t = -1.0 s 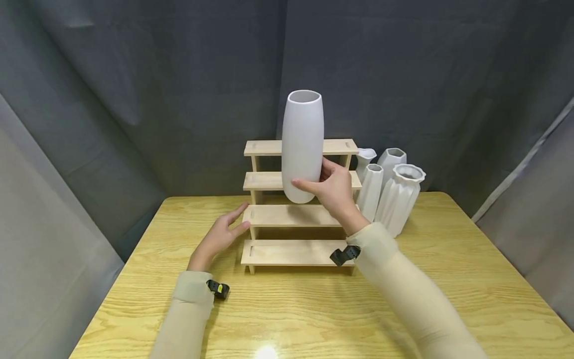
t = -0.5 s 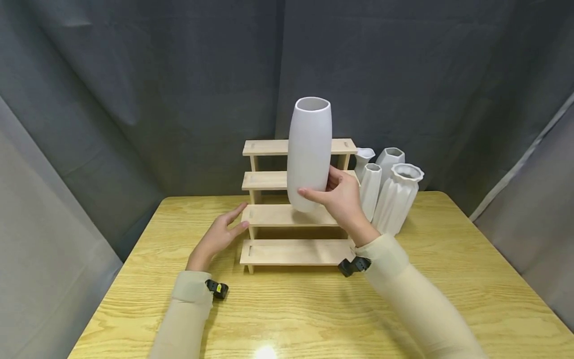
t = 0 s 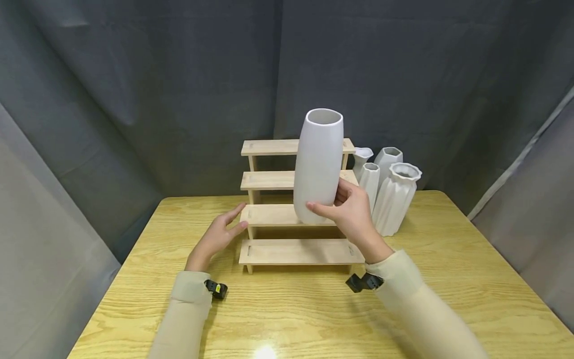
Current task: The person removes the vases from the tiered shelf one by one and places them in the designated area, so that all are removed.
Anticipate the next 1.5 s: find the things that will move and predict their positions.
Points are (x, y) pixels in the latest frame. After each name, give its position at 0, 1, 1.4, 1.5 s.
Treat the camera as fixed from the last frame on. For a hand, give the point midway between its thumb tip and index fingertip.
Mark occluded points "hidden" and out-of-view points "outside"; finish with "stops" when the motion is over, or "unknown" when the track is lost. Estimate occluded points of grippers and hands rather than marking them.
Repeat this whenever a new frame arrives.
tall smooth white vase: (318, 167) (345, 191) (363, 199) (366, 201)
right hand: (322, 190) (347, 216) (361, 224) (365, 225)

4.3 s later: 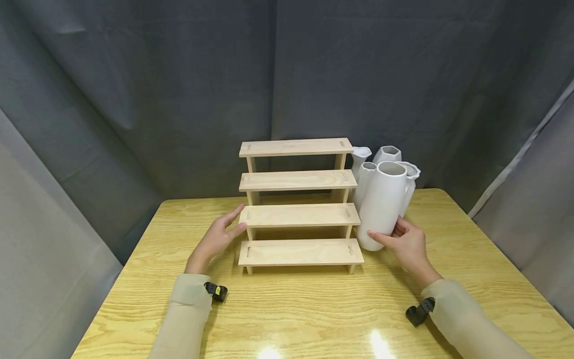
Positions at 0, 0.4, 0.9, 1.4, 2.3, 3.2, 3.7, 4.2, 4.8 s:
right hand: (381, 222) (380, 223) (379, 224) (378, 226) (378, 225) (390, 227) (394, 234) (383, 241) (363, 236)

